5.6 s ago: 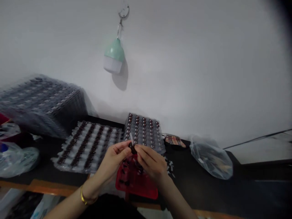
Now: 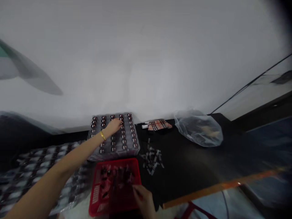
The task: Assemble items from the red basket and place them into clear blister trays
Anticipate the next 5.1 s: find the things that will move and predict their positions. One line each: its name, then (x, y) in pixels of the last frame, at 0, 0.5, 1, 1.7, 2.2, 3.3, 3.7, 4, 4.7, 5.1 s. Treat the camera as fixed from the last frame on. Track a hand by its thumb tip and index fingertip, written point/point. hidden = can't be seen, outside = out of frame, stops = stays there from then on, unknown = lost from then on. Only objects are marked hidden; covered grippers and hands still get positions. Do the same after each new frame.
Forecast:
dark brown plastic shell with white window: (122, 123) (122, 123) (122, 125) (109, 205) (107, 217) outside (101, 209) (87, 218) (64, 160) (65, 159)
small dark insert with pale tab: (133, 186) (134, 184) (135, 183) (121, 189) (120, 201) outside (105, 206) (90, 218) (66, 159) hidden
left hand: (122, 126)/(123, 125) (124, 124)/(123, 121) (120, 128)/(122, 125) (109, 212)/(106, 197) outside/(98, 205) outside/(91, 204) outside/(105, 200) outside/(92, 218) (66, 161)/(67, 162) (64, 162)/(65, 159)

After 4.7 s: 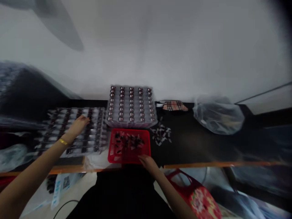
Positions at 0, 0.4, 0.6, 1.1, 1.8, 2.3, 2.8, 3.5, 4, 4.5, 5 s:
dark brown plastic shell with white window: hidden hidden hidden hidden (134, 95) (134, 95) (135, 92) (157, 142) (158, 153) (162, 154) (164, 162)
small dark insert with pale tab: hidden hidden hidden hidden (138, 142) (140, 152) (142, 165) (167, 137) (165, 148) (168, 155) (170, 164)
left hand: (90, 122)/(90, 123) (89, 122)/(90, 121) (91, 130)/(92, 128) (109, 137)/(111, 135) (117, 128)/(118, 126) (134, 97)/(132, 96) (135, 95)/(134, 93) (157, 147)/(155, 138) (159, 160)/(150, 146) (163, 164)/(150, 146) (166, 170)/(146, 148)
right hand: (140, 159)/(137, 157) (137, 143)/(134, 139) (138, 148)/(137, 147) (130, 152)/(130, 150) (137, 142)/(137, 143) (143, 172)/(141, 171) (146, 170)/(142, 170) (173, 140)/(166, 136) (174, 148)/(164, 148) (179, 156)/(169, 156) (182, 167)/(172, 167)

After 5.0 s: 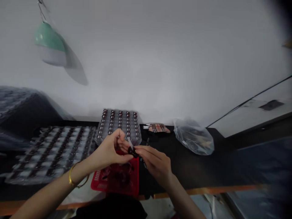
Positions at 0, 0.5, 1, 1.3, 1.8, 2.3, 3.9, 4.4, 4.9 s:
dark brown plastic shell with white window: (130, 150) (120, 158) (94, 187) (82, 181) (78, 143) (78, 142) hidden hidden hidden
small dark insert with pale tab: (134, 152) (123, 158) (96, 188) (83, 181) (78, 143) hidden hidden hidden hidden
left hand: (132, 157)/(120, 143) (125, 167)/(120, 150) unknown
right hand: (142, 154)/(134, 152) (131, 165)/(122, 160) (96, 196)/(95, 197) (88, 191)/(84, 182) (133, 181)/(130, 179) (136, 170)/(136, 162) (125, 179)/(124, 176) (124, 176)/(120, 174) (125, 160)/(126, 157)

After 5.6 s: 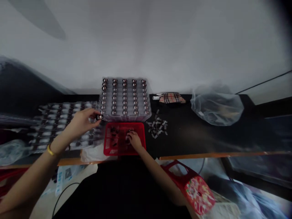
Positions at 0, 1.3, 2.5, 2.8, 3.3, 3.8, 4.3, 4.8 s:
dark brown plastic shell with white window: (99, 117) (89, 146) (115, 144) (125, 153) (126, 157) (127, 158) (127, 162) (128, 160)
small dark insert with pale tab: hidden (126, 142) (135, 169) (141, 142) (132, 151) (132, 156) (129, 162) (132, 161)
left hand: (100, 120)/(101, 115) (93, 149)/(90, 144) (117, 148)/(117, 139) (125, 159)/(121, 145) (127, 164)/(124, 148) (129, 166)/(123, 148) (129, 171)/(122, 152) (132, 169)/(120, 147)
right hand: (130, 137)/(126, 134) (125, 145)/(125, 144) (139, 170)/(136, 169) (146, 147)/(140, 144) (139, 155)/(132, 154) (140, 157)/(131, 156) (139, 169)/(128, 165) (140, 166)/(130, 162)

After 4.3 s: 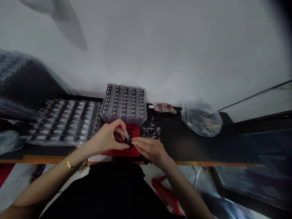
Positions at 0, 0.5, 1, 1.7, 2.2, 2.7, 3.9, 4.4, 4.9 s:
dark brown plastic shell with white window: (127, 141) (128, 141) (127, 143) (93, 137) (82, 122) (82, 120) hidden hidden hidden
small dark insert with pale tab: (130, 141) (131, 141) (129, 142) (95, 137) (83, 122) hidden hidden hidden hidden
small dark insert with pale tab: hidden hidden hidden hidden hidden (125, 143) hidden (148, 131) (154, 126)
left hand: (129, 147)/(124, 133) (131, 146)/(123, 131) (130, 149)/(127, 135) (93, 140)/(95, 138) (82, 123)/(83, 122) (82, 121)/(83, 122) (145, 93)/(143, 92) (146, 94)/(145, 91) (148, 93)/(147, 91)
right hand: (137, 148)/(128, 142) (137, 146)/(130, 141) (134, 149)/(128, 144) (109, 157)/(105, 145) (132, 144)/(130, 143) (124, 142)/(125, 144) unknown

